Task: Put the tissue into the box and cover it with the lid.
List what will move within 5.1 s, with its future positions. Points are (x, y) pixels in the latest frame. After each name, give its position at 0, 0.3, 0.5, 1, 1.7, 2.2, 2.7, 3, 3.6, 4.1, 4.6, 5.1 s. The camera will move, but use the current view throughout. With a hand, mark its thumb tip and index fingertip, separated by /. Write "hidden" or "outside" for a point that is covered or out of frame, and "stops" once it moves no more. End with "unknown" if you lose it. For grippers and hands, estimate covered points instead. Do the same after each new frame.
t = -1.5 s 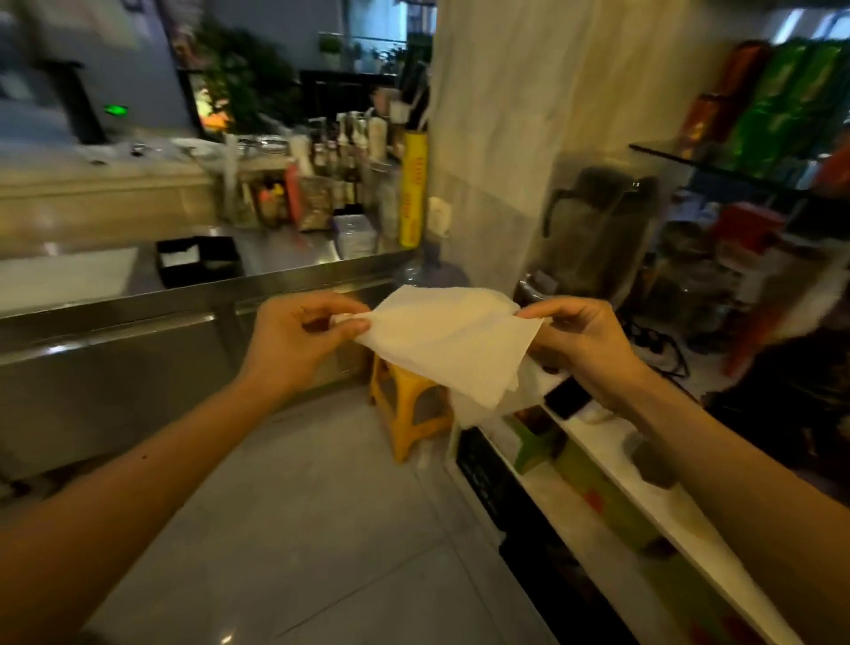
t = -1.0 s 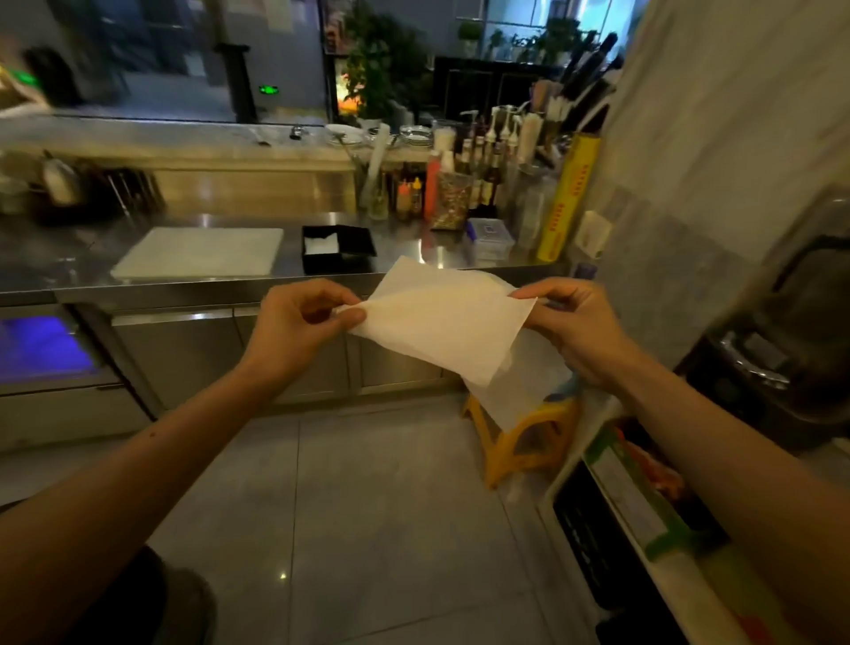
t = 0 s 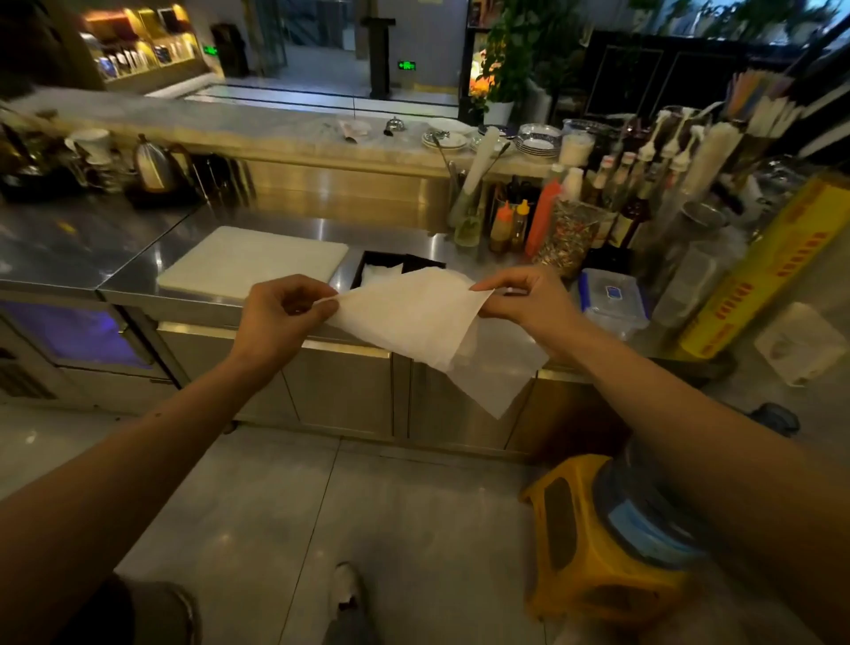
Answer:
white tissue: (422, 323) (366, 273) (352, 256) (360, 213) (377, 211) (370, 220) (369, 240) (371, 250) (373, 250) (376, 256) (376, 262) (378, 268)
left hand: (333, 305)/(335, 295) (314, 277)/(316, 271) (311, 272)/(311, 266) (340, 247)/(351, 266) (369, 230)/(373, 245) (363, 234)/(367, 236) (367, 252)/(366, 241) (367, 262)/(365, 243) (372, 269)/(375, 262) (378, 276)/(379, 266) (381, 287)/(382, 272) (371, 304)/(382, 274)
right hand: (475, 304)/(472, 292) (414, 261)/(412, 254) (389, 241)/(387, 233) (378, 204)/(377, 200) (394, 210)/(393, 204) (402, 227)/(396, 234) (387, 248)/(399, 242) (389, 261)/(403, 245) (374, 272)/(393, 260) (378, 279)/(393, 271) (375, 287)/(388, 268) (380, 297)/(389, 271)

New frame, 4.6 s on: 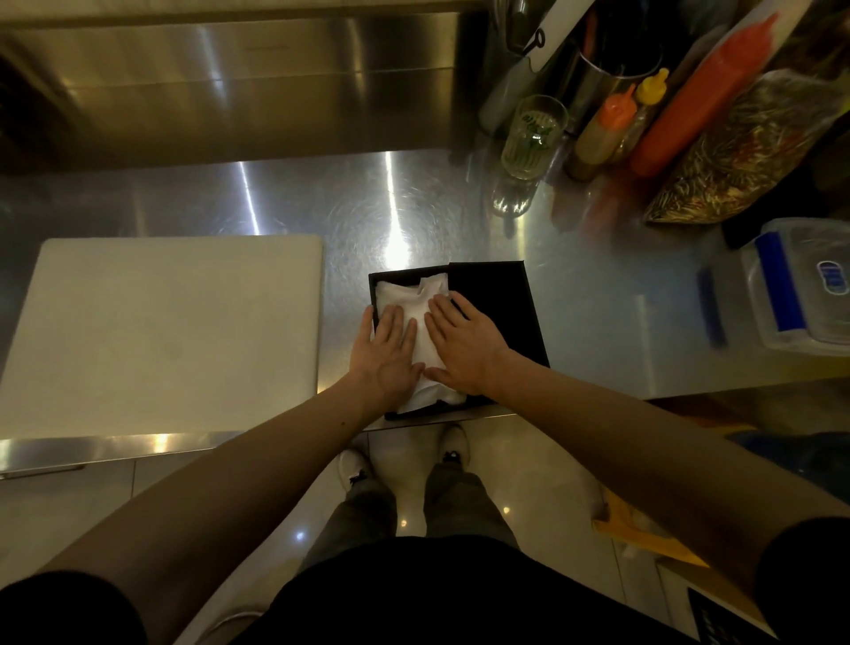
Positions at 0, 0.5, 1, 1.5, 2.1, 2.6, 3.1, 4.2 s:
white tissue: (417, 335) (420, 338) (419, 337) (416, 349) (416, 349) hidden hidden (548, 277)
black tissue box with hinged lid: (457, 338) (457, 338) (457, 338) (454, 335) (424, 335) (423, 338) (460, 278) (525, 294)
left hand: (428, 359)/(413, 311) (415, 385)/(412, 308) (417, 386)/(416, 306) (421, 345)/(372, 304) (359, 312)/(404, 316) (386, 325)/(405, 323) (388, 267)/(408, 257) (518, 292)/(495, 265)
right hand: (419, 366)/(425, 305) (430, 376)/(426, 307) (430, 379)/(425, 311) (519, 327)/(532, 321) (455, 340)/(461, 327) (439, 354)/(458, 337) (509, 301)/(503, 279) (569, 286)/(575, 259)

